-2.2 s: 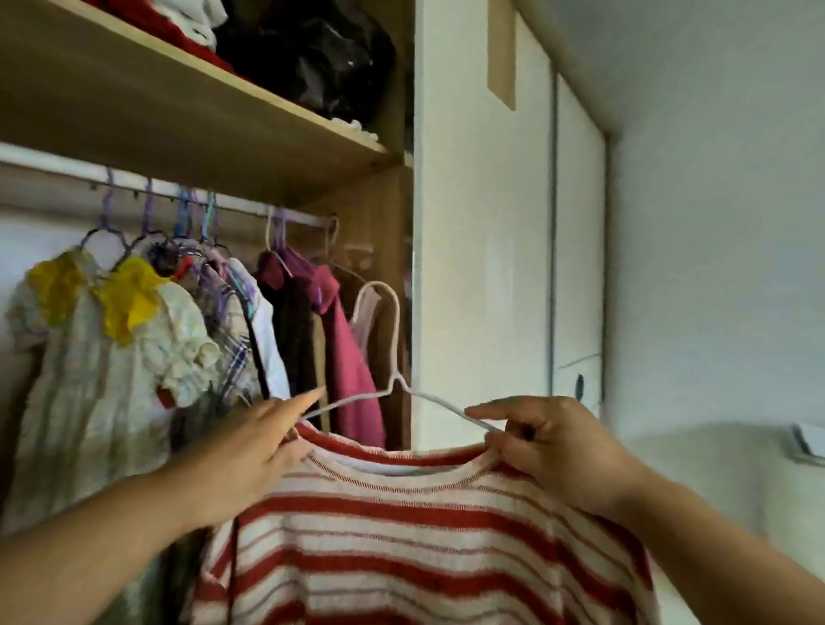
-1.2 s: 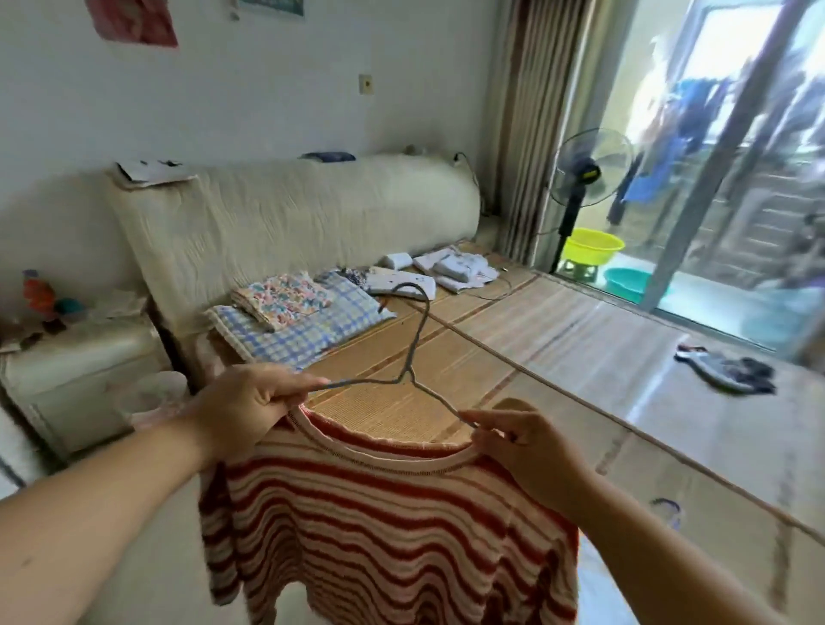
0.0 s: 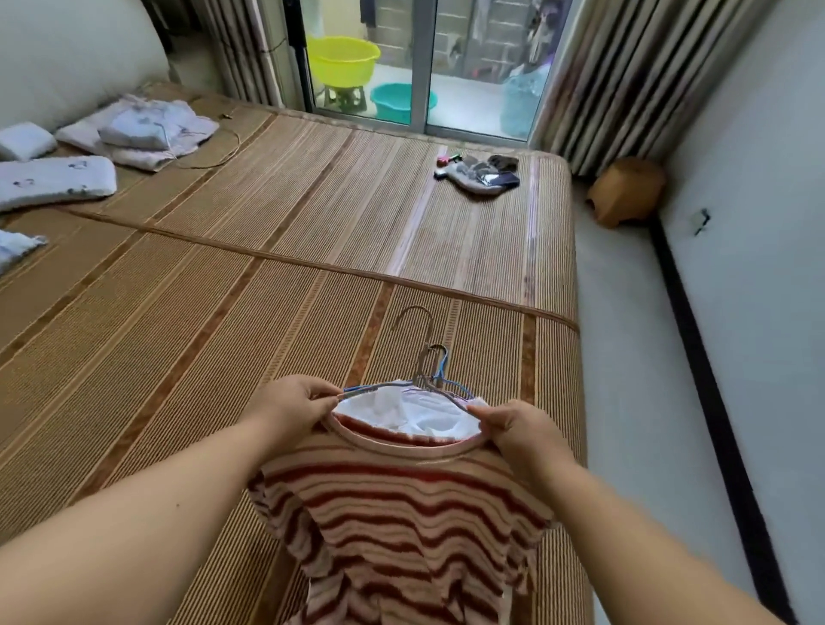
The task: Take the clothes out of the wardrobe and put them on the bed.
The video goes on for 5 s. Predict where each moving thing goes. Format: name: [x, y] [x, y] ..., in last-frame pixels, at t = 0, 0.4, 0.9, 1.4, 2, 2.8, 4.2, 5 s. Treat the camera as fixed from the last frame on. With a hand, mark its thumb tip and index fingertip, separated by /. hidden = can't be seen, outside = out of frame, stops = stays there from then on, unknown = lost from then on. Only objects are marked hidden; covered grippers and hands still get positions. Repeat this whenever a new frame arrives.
red and white striped top on hanger: [406, 522] [411, 485] [420, 483] [426, 517] stops
left hand: [338, 396]/[345, 395] [376, 385]/[390, 384] [388, 409]/[394, 385] [360, 425]/[363, 367] unknown
right hand: [483, 418]/[459, 404] [488, 412]/[467, 398] [457, 423]/[468, 400] [428, 418]/[426, 358] unknown

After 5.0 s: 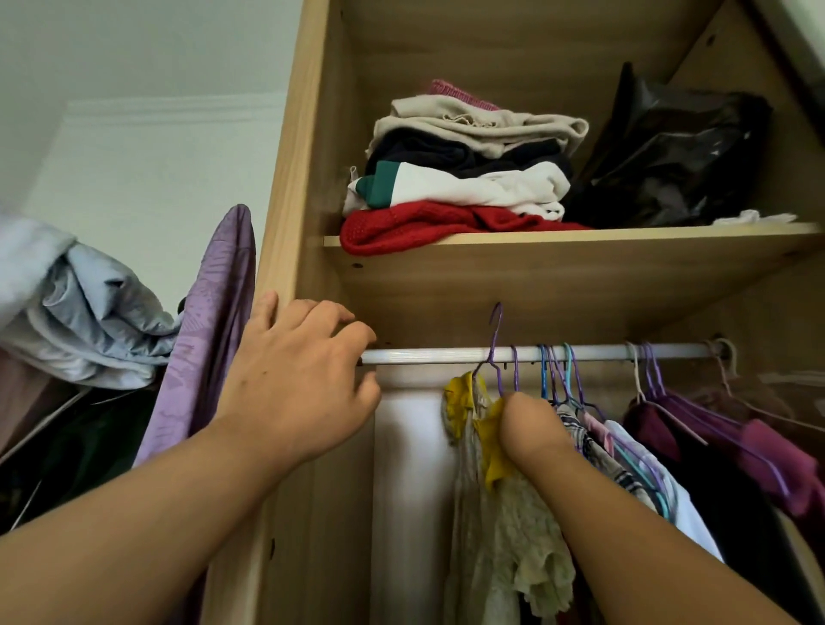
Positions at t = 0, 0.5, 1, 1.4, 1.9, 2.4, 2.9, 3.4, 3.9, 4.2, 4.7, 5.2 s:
floral dress with yellow collar on hanger: [496, 541] [577, 602] outside hidden hidden hidden hidden hidden hidden hidden hidden hidden
left hand: [373, 374]/[360, 351] [367, 396]/[349, 380] outside/[669, 494] outside unknown
right hand: [524, 419]/[508, 414] [631, 432]/[610, 412] outside unknown

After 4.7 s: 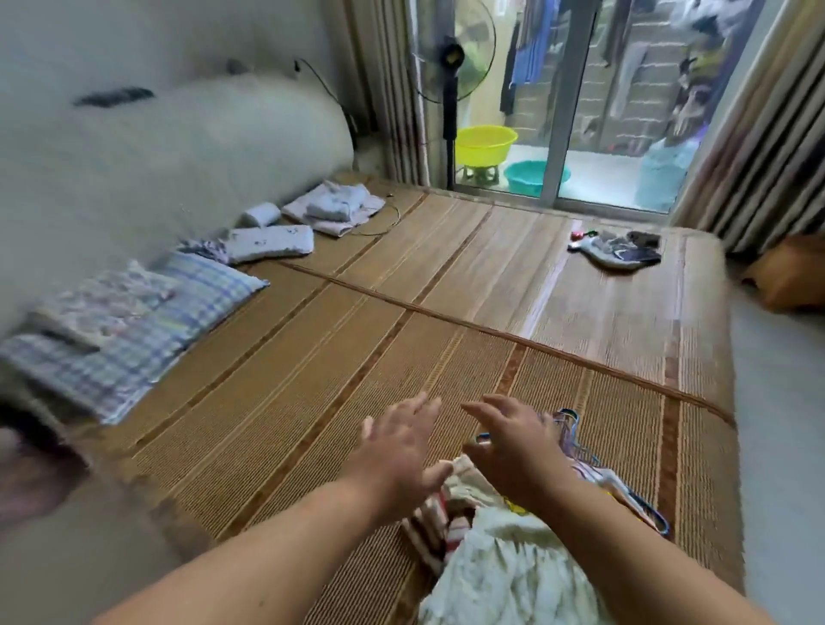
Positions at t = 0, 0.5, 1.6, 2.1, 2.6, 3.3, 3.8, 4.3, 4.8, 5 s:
left hand: [452, 452]/[437, 387] outside unknown
right hand: [457, 438]/[456, 391] outside unknown

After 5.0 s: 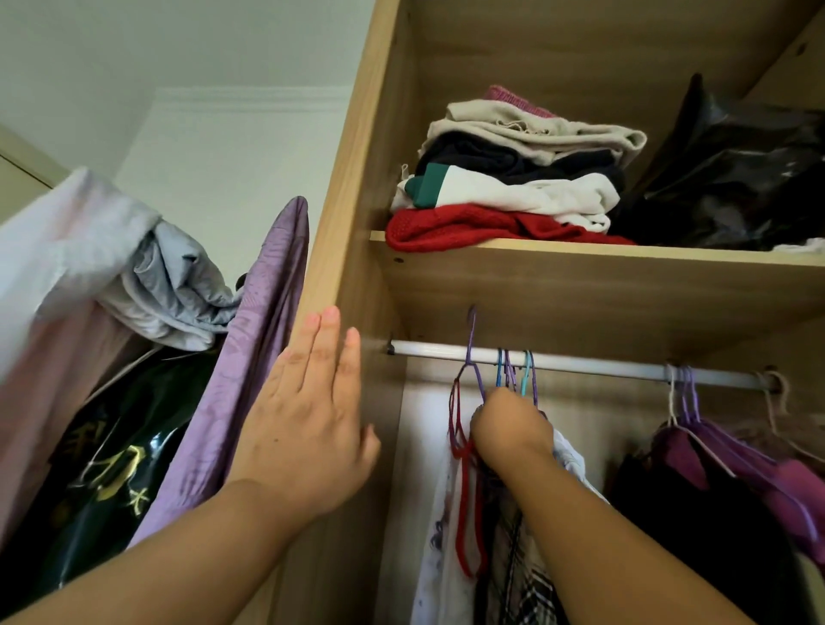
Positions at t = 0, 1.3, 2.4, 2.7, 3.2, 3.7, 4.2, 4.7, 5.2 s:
left hand: [364, 423]/[341, 338] outside unknown

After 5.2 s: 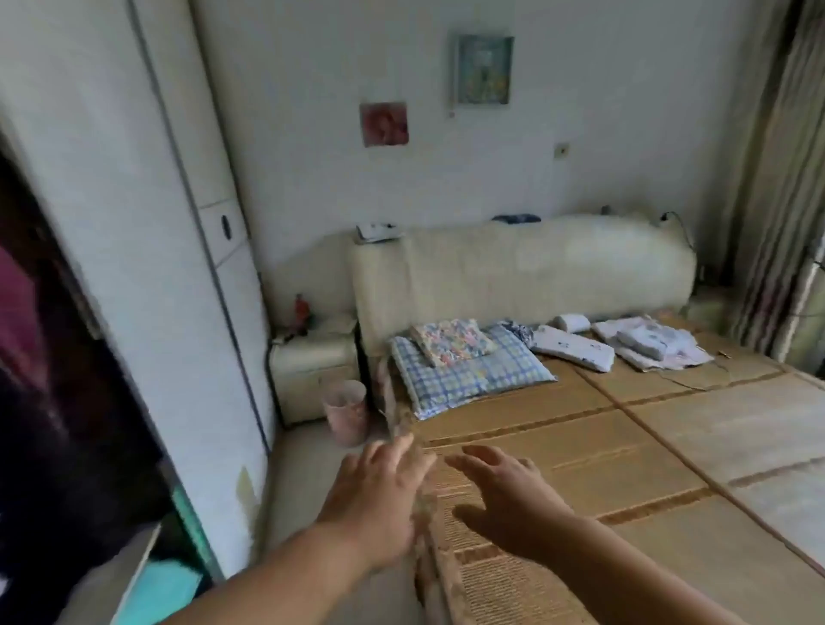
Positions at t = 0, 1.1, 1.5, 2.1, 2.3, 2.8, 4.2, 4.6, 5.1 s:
plaid shirt on blue hanger: outside outside outside outside outside outside [219, 364] [274, 449] [442, 537]
left hand: [433, 499]/[436, 434] outside unknown
right hand: [450, 503]/[440, 447] outside outside outside outside outside [282, 266]/[265, 256] [361, 374]/[369, 376] [565, 498]/[566, 507]

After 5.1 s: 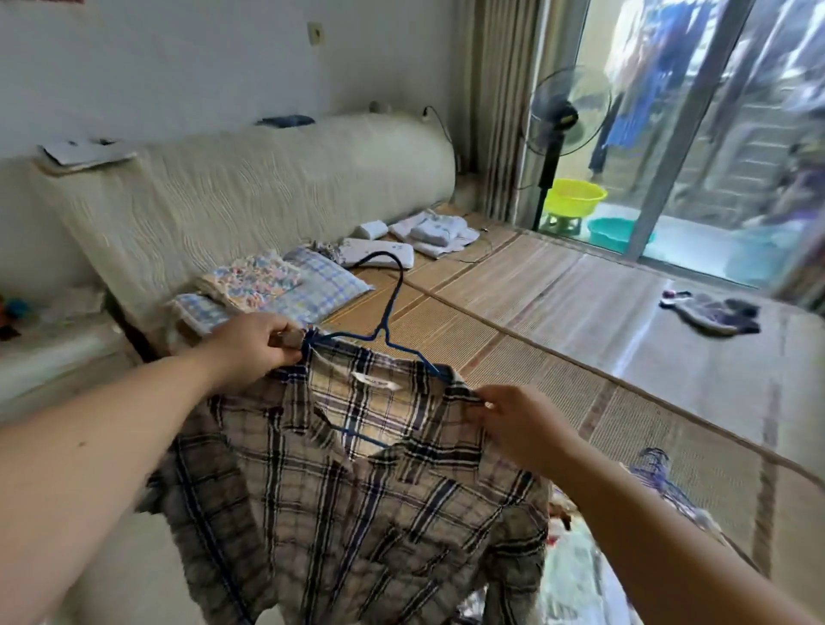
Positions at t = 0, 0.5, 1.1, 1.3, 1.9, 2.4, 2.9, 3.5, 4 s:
plaid shirt on blue hanger: [361, 515] [465, 494] [427, 455] [453, 427] [471, 443] [464, 434] [407, 413] hidden hidden
left hand: [302, 356]/[300, 350] [436, 363]/[441, 356] [405, 325]/[422, 323] [425, 317]/[437, 315] [448, 369]/[455, 373] [456, 398]/[460, 385] [340, 393]/[337, 365] outside unknown
right hand: [465, 405]/[465, 412] [576, 424]/[570, 428] [545, 390]/[526, 371] [542, 374]/[521, 359] [530, 419]/[516, 410] [496, 410]/[501, 392] [355, 378]/[342, 355] outside unknown

